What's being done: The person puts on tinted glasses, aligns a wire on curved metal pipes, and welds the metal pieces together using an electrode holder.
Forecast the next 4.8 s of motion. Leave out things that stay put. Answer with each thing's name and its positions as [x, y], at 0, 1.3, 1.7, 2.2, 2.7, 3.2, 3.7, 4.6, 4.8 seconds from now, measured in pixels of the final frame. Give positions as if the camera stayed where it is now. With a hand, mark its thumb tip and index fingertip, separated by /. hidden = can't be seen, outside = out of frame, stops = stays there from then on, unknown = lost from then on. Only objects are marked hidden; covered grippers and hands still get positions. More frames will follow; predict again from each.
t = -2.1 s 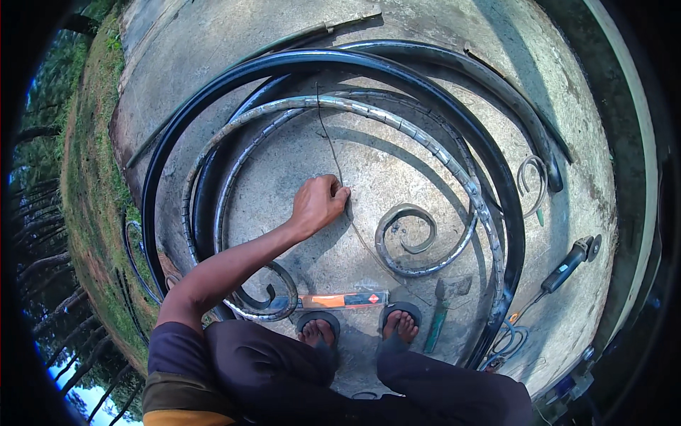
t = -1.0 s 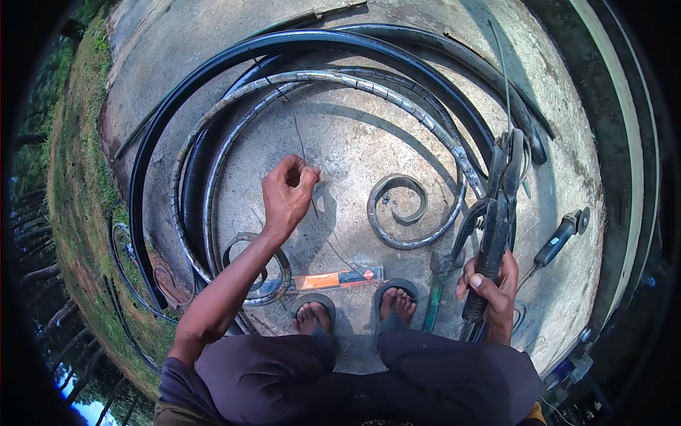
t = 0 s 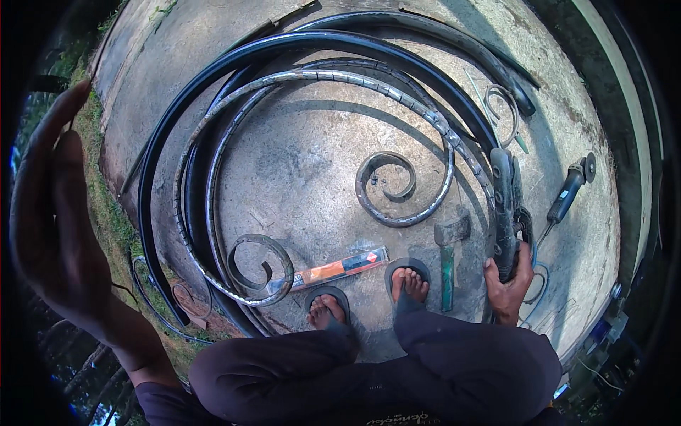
thin bent wire: [75, 160] [288, 206] [234, 206] [222, 209] [229, 162] [272, 192] [262, 172] [256, 169] [256, 169]
black welding electrode holder: [505, 213] [489, 228] [480, 223] [474, 224] [483, 231] [469, 228] [463, 218] [459, 211] [459, 210]
left hand: [72, 140]/[77, 93] [353, 240]/[363, 244] [285, 284]/[286, 281] [234, 149]/[209, 130] [237, 163]/[247, 134] [308, 193]/[344, 164] [301, 171]/[340, 148] stops
right hand: [492, 260]/[508, 242] [474, 267]/[483, 255] [471, 265]/[478, 250] [464, 265]/[474, 254] [470, 272]/[481, 258] [463, 271]/[475, 255] [462, 260]/[478, 242] [459, 253]/[474, 236] [459, 253]/[474, 236]

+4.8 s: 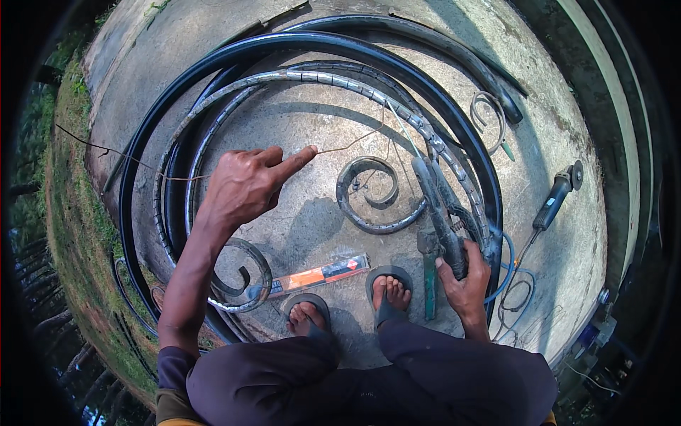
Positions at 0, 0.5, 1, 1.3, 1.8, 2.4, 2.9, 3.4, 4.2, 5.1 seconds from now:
left hand: [278, 173]/[314, 147] [276, 174]/[310, 148] [280, 171]/[315, 147] [279, 172]/[313, 146] [279, 165]/[315, 144] [276, 166]/[312, 145] [276, 164]/[313, 141] [275, 164]/[315, 141] [275, 164]/[315, 139] [268, 161]/[309, 133]

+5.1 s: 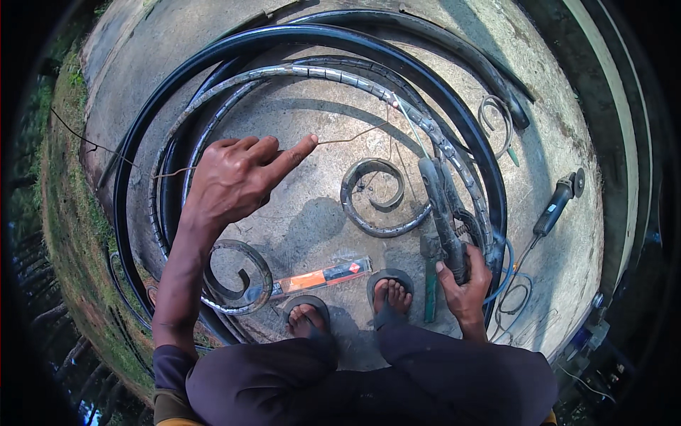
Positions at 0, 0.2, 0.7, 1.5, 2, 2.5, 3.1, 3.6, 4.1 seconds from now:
thin bent wire: [223, 162] [223, 160] [231, 164] [234, 163] [235, 162] [237, 165] [243, 163] stops
black welding electrode holder: [446, 217] [444, 215] [446, 221] [446, 223] [445, 221] [447, 222] [454, 230] stops
left hand: [271, 163]/[316, 134] [273, 161]/[317, 135] [278, 166]/[326, 142] [284, 165]/[327, 142] [285, 167]/[325, 142] [283, 167]/[330, 142] [292, 168]/[338, 144] stops

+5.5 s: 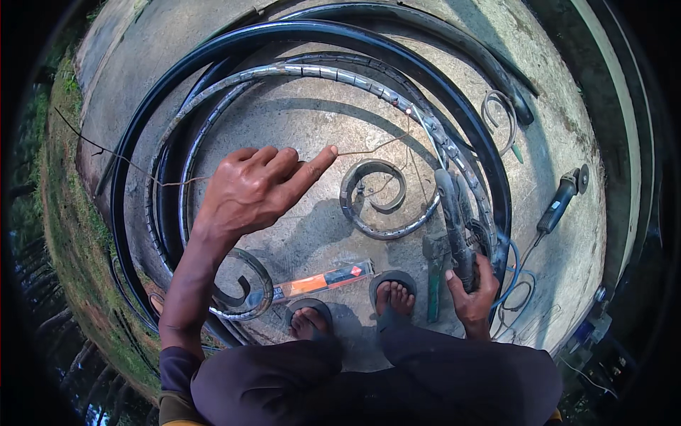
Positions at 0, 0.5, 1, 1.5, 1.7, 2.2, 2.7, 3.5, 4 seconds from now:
thin bent wire: [236, 173] [237, 169] [209, 173] [201, 171] stops
black welding electrode holder: [456, 228] [454, 229] [444, 216] [430, 202] [428, 200] [423, 196] stops
left hand: [294, 174]/[334, 146] [283, 172]/[327, 141] [251, 167]/[285, 132] [244, 166]/[277, 128] [243, 165]/[278, 128] stops
right hand: [450, 274]/[467, 254] [449, 275]/[464, 255] [442, 266]/[459, 243] [430, 253]/[448, 229] [429, 251]/[448, 226] [427, 247]/[444, 223] stops

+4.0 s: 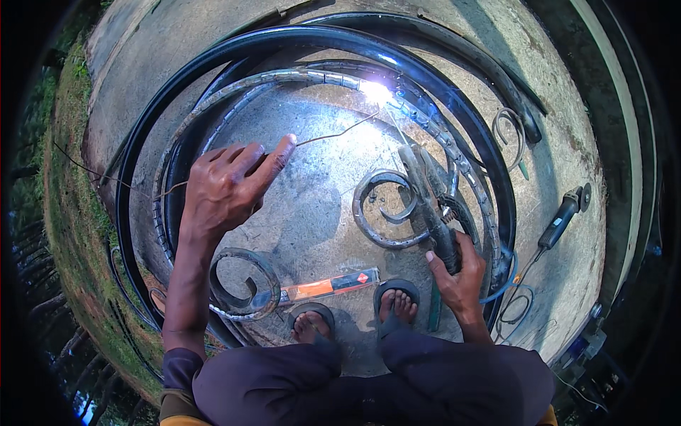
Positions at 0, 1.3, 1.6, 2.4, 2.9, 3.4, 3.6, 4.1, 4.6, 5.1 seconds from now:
thin bent wire: [215, 170] [206, 168] [205, 170] [205, 168] [194, 173] [193, 172] [193, 171] [192, 170] [188, 175] [182, 175]
black welding electrode holder: [431, 207] hidden [424, 197] [419, 195] [416, 191] [413, 187] [412, 187] [410, 188] [416, 187] [401, 180]
left hand: [256, 167]/[299, 135] [247, 163]/[280, 126] [245, 166]/[280, 128] [245, 162]/[280, 127] [232, 160]/[266, 126] [234, 159]/[268, 123] [234, 158]/[267, 123] [232, 157]/[267, 122] [227, 160]/[258, 126] [219, 159]/[247, 124]

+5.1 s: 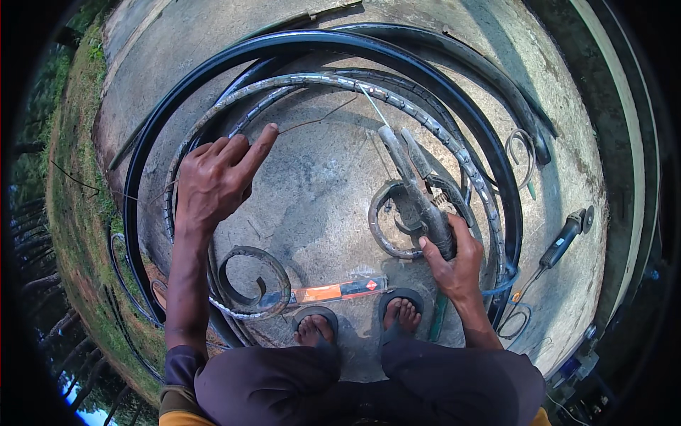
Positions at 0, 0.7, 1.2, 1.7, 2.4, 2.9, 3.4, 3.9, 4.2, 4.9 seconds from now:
thin bent wire: [204, 167] [204, 165] [204, 165] [204, 163] [253, 196] [259, 178] [261, 174] stops
black welding electrode holder: [419, 192] [417, 190] [419, 189] [417, 190] [461, 239] [455, 230] stops
left hand: [243, 155]/[278, 123] [244, 155]/[278, 122] [242, 156]/[278, 121] [241, 156]/[279, 119] [303, 189]/[336, 165] [317, 173]/[349, 150] [319, 171]/[361, 146] [320, 169]/[364, 145] stops
right hand: [424, 240]/[442, 217] [422, 238]/[438, 215] [424, 238]/[440, 215] [422, 236]/[438, 215] [450, 280]/[466, 264] [447, 275]/[465, 258] stops

